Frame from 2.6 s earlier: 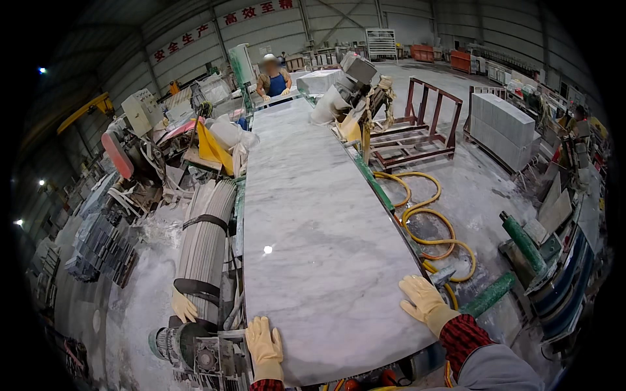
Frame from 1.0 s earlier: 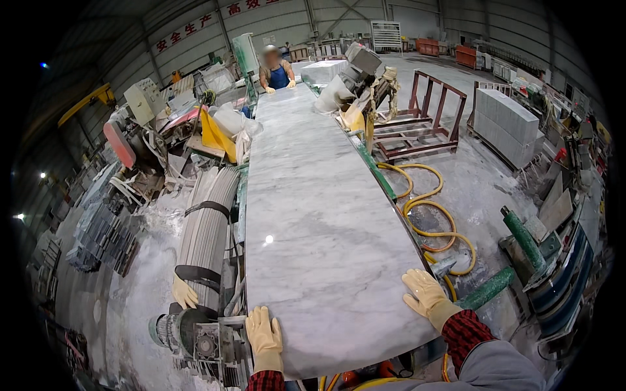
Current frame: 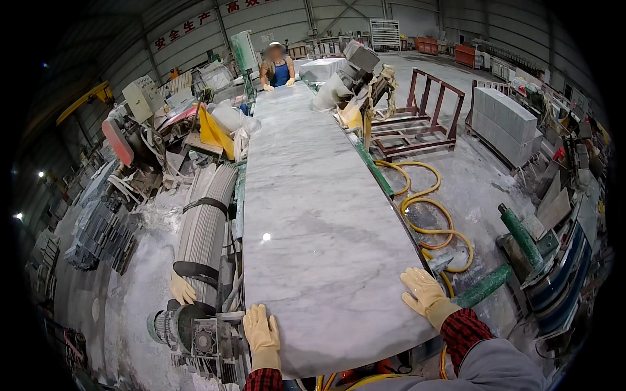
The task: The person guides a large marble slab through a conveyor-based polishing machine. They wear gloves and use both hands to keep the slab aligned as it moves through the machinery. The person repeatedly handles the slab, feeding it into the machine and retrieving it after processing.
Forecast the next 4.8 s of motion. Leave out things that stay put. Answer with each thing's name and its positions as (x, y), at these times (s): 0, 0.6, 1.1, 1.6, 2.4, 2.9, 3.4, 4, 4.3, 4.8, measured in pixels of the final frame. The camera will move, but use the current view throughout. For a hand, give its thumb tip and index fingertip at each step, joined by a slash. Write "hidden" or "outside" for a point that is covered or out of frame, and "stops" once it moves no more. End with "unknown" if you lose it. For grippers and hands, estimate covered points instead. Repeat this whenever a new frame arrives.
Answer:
white-grey marble slab: (330, 308) (330, 308) (330, 308) (330, 308) (379, 324) (354, 333) (370, 351) (490, 299) (552, 296) (558, 316)
left hand: (272, 318)/(262, 306) (272, 320)/(262, 308) (271, 321)/(261, 310) (272, 323)/(262, 311) (287, 320)/(279, 307) (293, 310)/(291, 293) (305, 322)/(295, 314) (388, 292)/(375, 289) (491, 296)/(484, 305) (513, 311)/(503, 319)
right hand: (405, 296)/(405, 275) (405, 298)/(405, 277) (406, 300)/(406, 279) (407, 301)/(407, 281) (374, 356)/(375, 343) (354, 366)/(353, 361) (348, 385)/(343, 387) (457, 341)/(451, 341) (537, 318)/(533, 318) (538, 345)/(540, 338)

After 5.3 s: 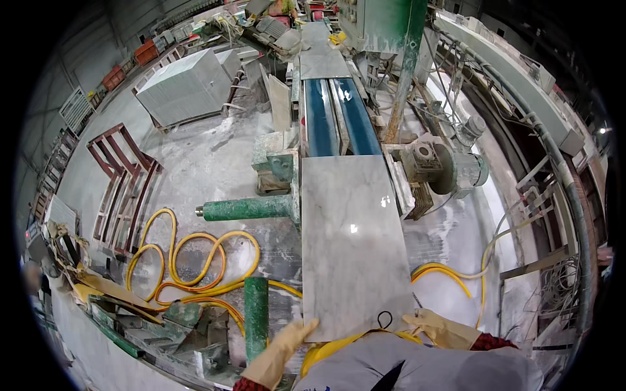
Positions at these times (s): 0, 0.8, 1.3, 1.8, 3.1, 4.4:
white-grey marble slab: (352, 244) (342, 147) (340, 130) (335, 110) (323, 94) (323, 94)
left hand: (315, 318)/(317, 324) (318, 225)/(326, 235) (320, 189)/(328, 197) (325, 165)/(324, 165) outside outside
right hand: (403, 315)/(401, 317) (381, 216)/(372, 229) (375, 188)/(365, 196) (366, 155)/(357, 161) (300, 282)/(300, 287) outside

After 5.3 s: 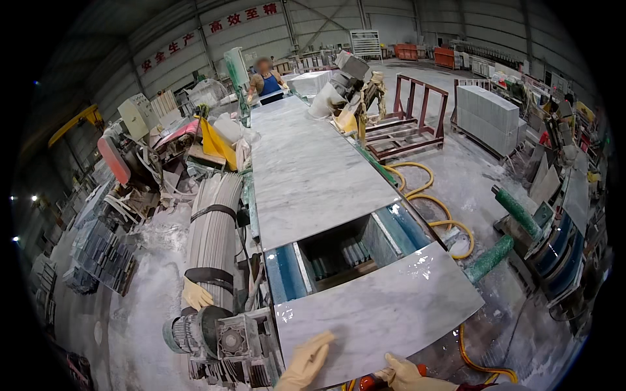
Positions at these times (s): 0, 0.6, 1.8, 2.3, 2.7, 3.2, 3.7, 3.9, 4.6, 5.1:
white-grey marble slab: (377, 318) (383, 319) (466, 288) (551, 253) (564, 273) (563, 262) (571, 242) (573, 236) (576, 226) (575, 226)
left hand: (323, 347)/(328, 338) (292, 299)/(292, 290) (361, 298)/(346, 293) (493, 262)/(484, 273) (517, 275)/(508, 283) (527, 264)/(520, 270) (524, 268)/(520, 275) (529, 260)/(525, 268) (532, 252)/(530, 260) (529, 255)/(526, 264)
right hand: (386, 356)/(379, 357) (390, 349)/(381, 351) (416, 351)/(410, 365) (540, 289)/(531, 292) (553, 305)/(545, 309) (552, 311)/(555, 299) (550, 309)/(540, 316) (554, 298)/(546, 306) (562, 283)/(553, 293) (560, 285)/(553, 293)

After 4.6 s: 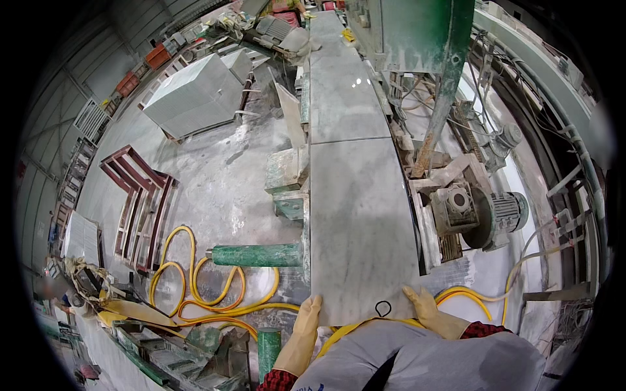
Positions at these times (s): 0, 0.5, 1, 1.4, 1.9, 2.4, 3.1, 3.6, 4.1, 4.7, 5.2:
white-grey marble slab: (362, 227) (361, 209) (353, 220) (336, 264) stops
left hand: (318, 296)/(326, 296) (320, 293)/(327, 299) (328, 284)/(335, 284) (276, 327)/(281, 323) outside outside outside outside stops
right hand: (404, 288)/(403, 286) (406, 282)/(403, 281) (411, 275)/(409, 274) (428, 271)/(413, 278) (329, 332)/(331, 335) outside outside outside outside outside outside

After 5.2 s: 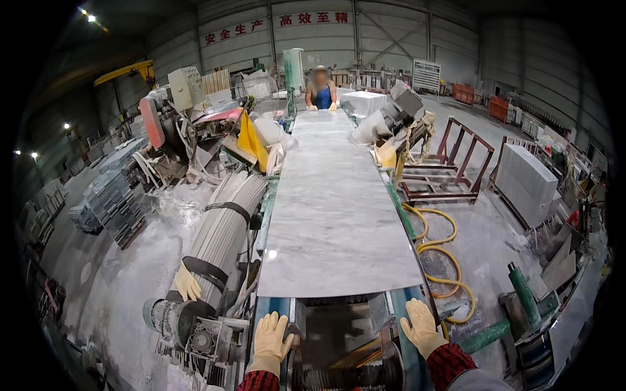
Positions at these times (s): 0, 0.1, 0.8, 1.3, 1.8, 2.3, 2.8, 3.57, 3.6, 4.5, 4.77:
left hand: (292, 335)/(284, 317) (291, 336)/(284, 318) (290, 337)/(283, 319) (290, 341)/(284, 322) (291, 342)/(282, 323) (290, 343)/(281, 324) (289, 344)/(282, 326) (290, 344)/(282, 327) (288, 343)/(280, 326) (285, 325)/(276, 306) (284, 325)/(276, 307)

